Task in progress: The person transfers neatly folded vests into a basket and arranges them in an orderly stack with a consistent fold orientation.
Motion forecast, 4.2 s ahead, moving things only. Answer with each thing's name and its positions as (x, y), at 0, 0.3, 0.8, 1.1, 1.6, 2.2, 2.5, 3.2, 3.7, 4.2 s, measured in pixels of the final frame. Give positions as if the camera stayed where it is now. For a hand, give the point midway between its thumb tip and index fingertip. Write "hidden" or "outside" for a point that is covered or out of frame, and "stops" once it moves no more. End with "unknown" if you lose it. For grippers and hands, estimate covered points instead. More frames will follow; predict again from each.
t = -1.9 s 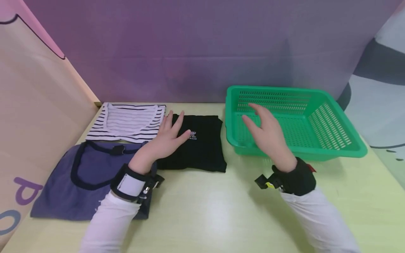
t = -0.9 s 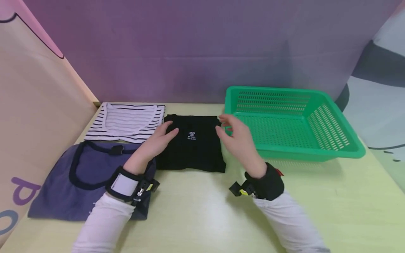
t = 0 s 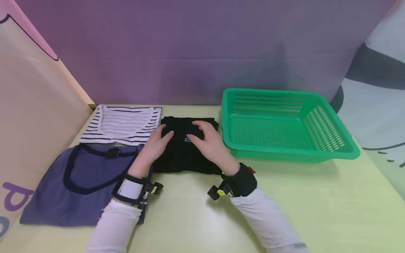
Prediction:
right hand: (193, 129) (193, 130) (199, 134) (200, 135) (201, 136) (204, 134) (205, 133) (214, 129) (213, 131) (208, 132)

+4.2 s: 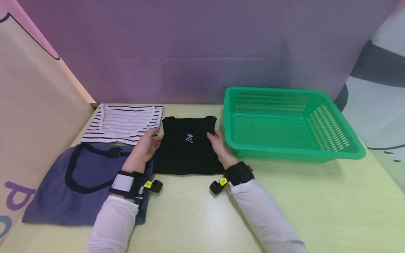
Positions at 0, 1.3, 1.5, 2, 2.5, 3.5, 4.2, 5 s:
folded black vest: (189, 145) (188, 148) (188, 149) (187, 151) (186, 150) (183, 143) (183, 134) (183, 129)
left hand: (161, 129) (168, 136) (169, 136) (168, 134) (169, 134) (169, 128) (167, 122) (165, 117)
right hand: (209, 131) (206, 133) (205, 134) (199, 135) (200, 135) (202, 126) (203, 119) (205, 114)

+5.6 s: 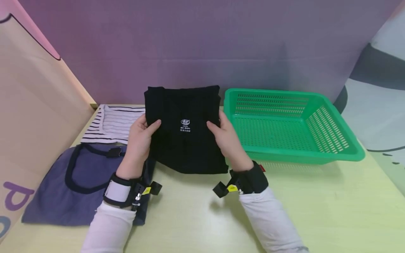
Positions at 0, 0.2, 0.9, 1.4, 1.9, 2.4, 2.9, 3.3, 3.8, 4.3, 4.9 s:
folded black vest: (185, 129) (186, 129) (189, 132) (193, 136) (198, 139) (203, 138) (207, 140) (210, 142) (216, 144) (220, 143) (235, 129)
left hand: (162, 116) (163, 115) (162, 122) (167, 125) (172, 129) (176, 127) (180, 128) (180, 126) (186, 126) (190, 125) (202, 105)
right hand: (210, 113) (212, 111) (216, 111) (220, 113) (225, 116) (232, 116) (237, 120) (243, 120) (253, 119) (256, 117) (265, 107)

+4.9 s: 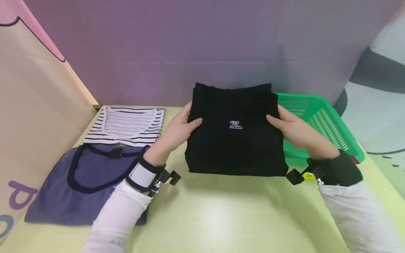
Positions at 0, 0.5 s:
folded black vest: (235, 130) (250, 118)
left hand: (202, 106) (218, 95)
right hand: (265, 109) (282, 95)

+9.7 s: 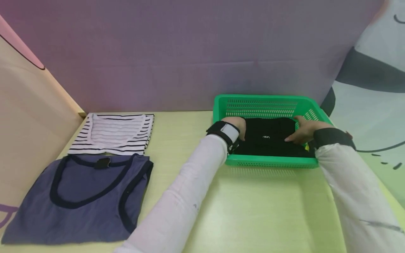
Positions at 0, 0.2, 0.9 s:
right hand: (290, 130) (288, 140) unknown

